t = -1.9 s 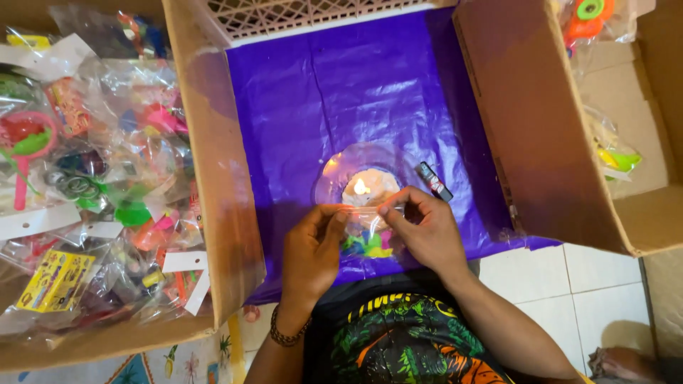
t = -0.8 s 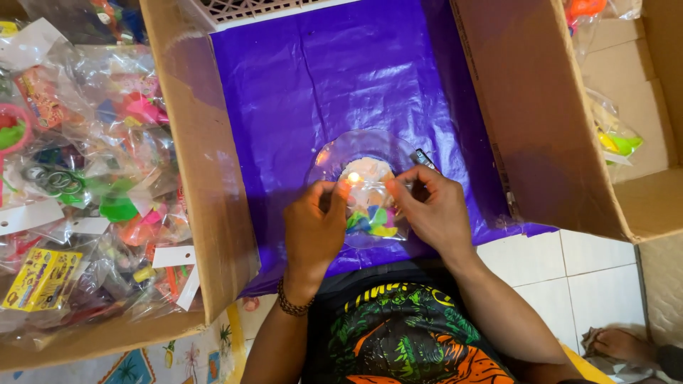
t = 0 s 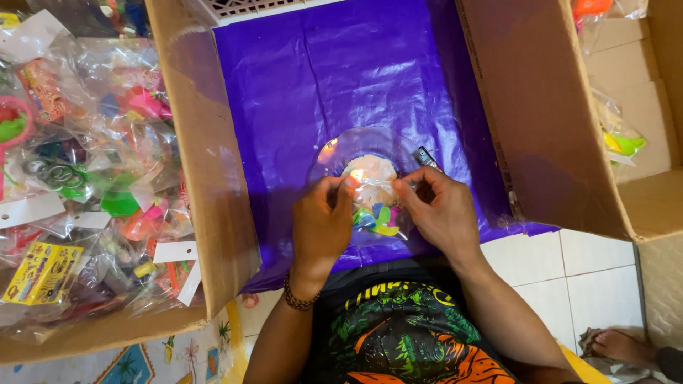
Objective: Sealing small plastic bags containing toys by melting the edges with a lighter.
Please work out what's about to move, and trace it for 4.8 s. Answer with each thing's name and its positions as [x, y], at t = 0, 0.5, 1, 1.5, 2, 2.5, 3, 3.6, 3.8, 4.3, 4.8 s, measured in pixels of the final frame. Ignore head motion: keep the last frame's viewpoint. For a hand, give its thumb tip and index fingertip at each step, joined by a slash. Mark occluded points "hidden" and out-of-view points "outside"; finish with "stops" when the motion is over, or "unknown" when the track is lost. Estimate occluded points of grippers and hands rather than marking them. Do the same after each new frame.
small clear bag of multicolored toy pieces: [376, 211] [365, 240] [390, 235] [385, 228] [380, 216] [381, 224] [360, 231] [360, 226] [359, 225] [363, 236] [359, 239]
left hand: [349, 182]/[353, 192] [361, 219]/[354, 204] [370, 222]/[367, 220] [352, 219]/[356, 208] [354, 197]/[359, 200] [366, 211]/[368, 202] [352, 192]/[351, 195] [349, 186]/[348, 190] [350, 184]/[349, 188] [355, 201]/[356, 201] [367, 217]/[362, 215]
right hand: [398, 184]/[401, 190] [379, 213]/[383, 218] [412, 209]/[410, 212] [408, 201]/[406, 203] [414, 189]/[412, 186] [384, 209]/[385, 211] [368, 195]/[373, 201] [368, 185]/[371, 189] [367, 185]/[369, 188] [379, 194]/[365, 186] [372, 208]/[376, 219]

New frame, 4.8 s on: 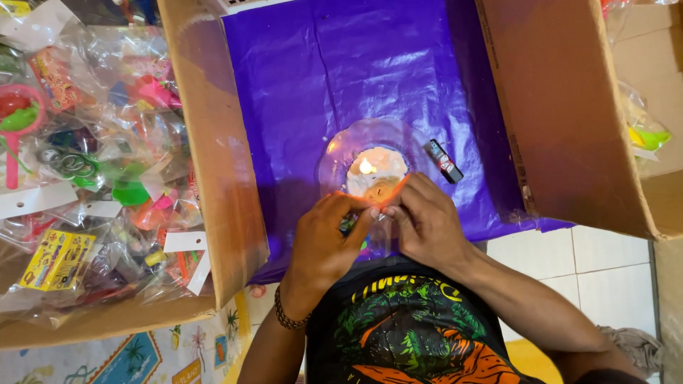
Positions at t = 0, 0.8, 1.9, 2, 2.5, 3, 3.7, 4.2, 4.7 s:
small clear bag of multicolored toy pieces: [368, 233] [370, 232] [370, 213] [370, 213] [372, 227] [366, 225] [368, 216] [371, 223] [375, 223]
left hand: [377, 210]/[372, 209] [379, 215]/[374, 205] [359, 176]/[357, 178] [359, 172]/[356, 175] [372, 204]/[369, 208] [369, 200]/[363, 200] [363, 175]/[346, 178] [365, 198]/[358, 195] [359, 206]/[351, 188]
right hand: [383, 202]/[386, 212] [379, 206]/[386, 211] [375, 182]/[384, 179] [376, 178]/[385, 173] [377, 201]/[380, 205] [376, 197]/[376, 195] [385, 187]/[389, 180] [390, 208]/[391, 192] [391, 202]/[391, 198]

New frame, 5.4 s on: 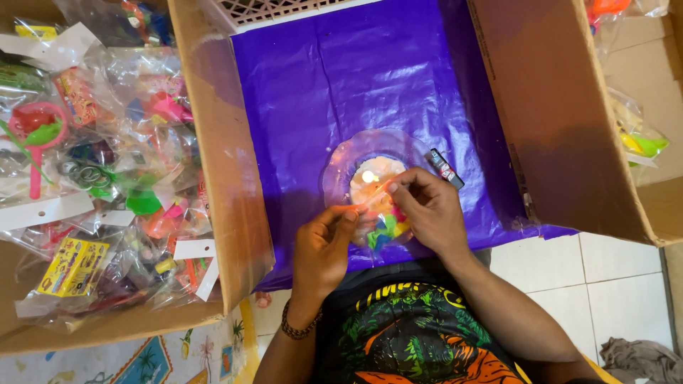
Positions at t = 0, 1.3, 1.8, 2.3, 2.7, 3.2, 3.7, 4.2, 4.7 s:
small clear bag of multicolored toy pieces: [382, 221] [386, 223] [383, 216] [382, 204] [372, 232] [390, 222] [454, 205] [593, 203] [628, 180]
left hand: [356, 211]/[368, 209] [374, 214]/[373, 213] [364, 213]/[365, 212] [363, 195]/[357, 200] [357, 224]/[353, 226] [388, 217]/[391, 211] [495, 193]/[481, 198] outside/[653, 199] outside
right hand: [391, 186]/[390, 190] [393, 199]/[389, 180] [394, 184]/[394, 180] [390, 175]/[391, 168] [374, 205]/[374, 187] [415, 198]/[412, 202] [518, 196]/[515, 178] outside outside

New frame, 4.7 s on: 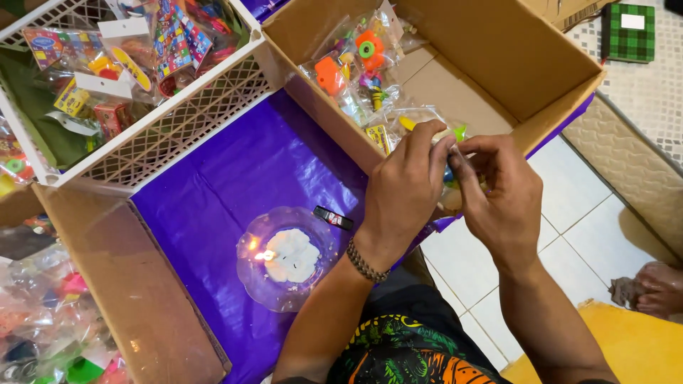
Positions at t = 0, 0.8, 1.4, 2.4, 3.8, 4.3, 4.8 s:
clear toy bag with orange printed box: [3, 312] [3, 312] [3, 312] [3, 312] [6, 304] [27, 297] [31, 237]
left hand: [453, 138]/[443, 123] [434, 140]/[436, 100] [435, 234]/[440, 224] outside [3, 360]/outside outside outside
right hand: [454, 156]/[463, 143] [461, 141]/[468, 108] [453, 183]/[448, 178] outside [35, 314]/[28, 321] outside [23, 226]/[31, 225]

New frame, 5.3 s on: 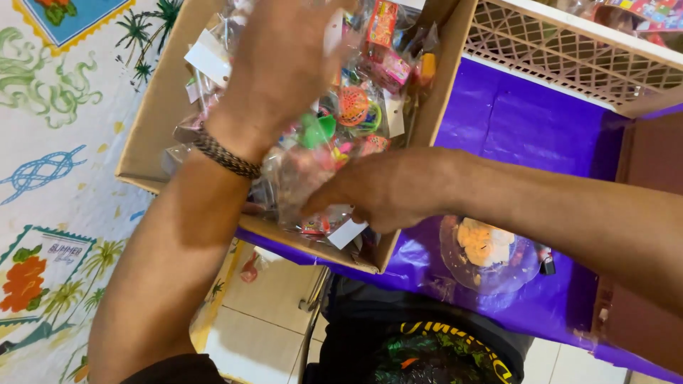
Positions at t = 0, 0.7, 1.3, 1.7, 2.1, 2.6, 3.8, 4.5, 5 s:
bagged yellow toy racket with blue ball: hidden hidden hidden [395, 84] [496, 120] [465, 113] [449, 134] [449, 56] [394, 60]
clear toy bag with orange printed box: [312, 176] [266, 105] stops
left hand: [385, 61]/[378, 47] [320, 165]/[358, 147] [316, 179]/[349, 170] [315, 172]/[357, 153] [343, 162]/[377, 119] [430, 118]/[430, 114] [430, 109]/[438, 83] [392, 131]/[390, 108] [311, 160]/[351, 156]
right hand: [365, 209]/[301, 212] [400, 114]/[377, 117] [386, 111]/[370, 73] [431, 69]/[424, 57] [541, 130]/[542, 100] [511, 143]/[514, 90] [448, 120]/[455, 114] [456, 28]/[463, 27] [406, 36]/[411, 37]

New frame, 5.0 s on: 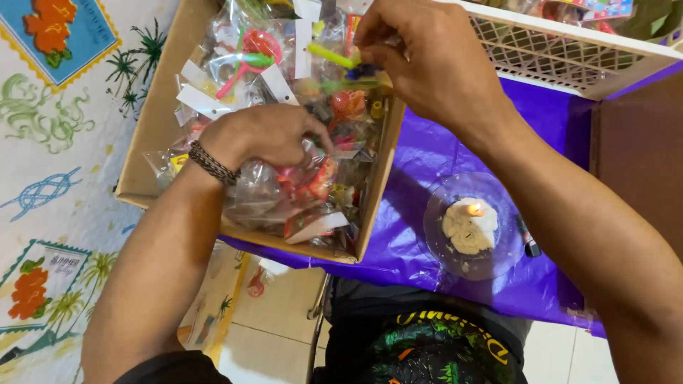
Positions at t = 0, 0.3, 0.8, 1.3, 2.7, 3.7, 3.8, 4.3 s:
bagged yellow toy racket with blue ball: [354, 70] [335, 69] [334, 79] [321, 67] [331, 80] stops
small clear bag of pink, blue and green toys: hidden hidden hidden hidden [310, 90] [504, 271] [514, 274] [506, 275]
left hand: [293, 169]/[332, 162] [328, 157]/[303, 165] [326, 146]/[318, 146] [316, 93]/[305, 109] [314, 100]/[293, 114] [512, 276]/[492, 260] [538, 295]/[514, 249] [527, 285]/[502, 251]
right hand: [361, 49]/[364, 49] [351, 61]/[350, 54] [351, 71]/[355, 65] [355, 69]/[353, 47] [337, 83]/[354, 82] [535, 266]/[531, 253] [540, 267]/[539, 261] [551, 263]/[548, 252]

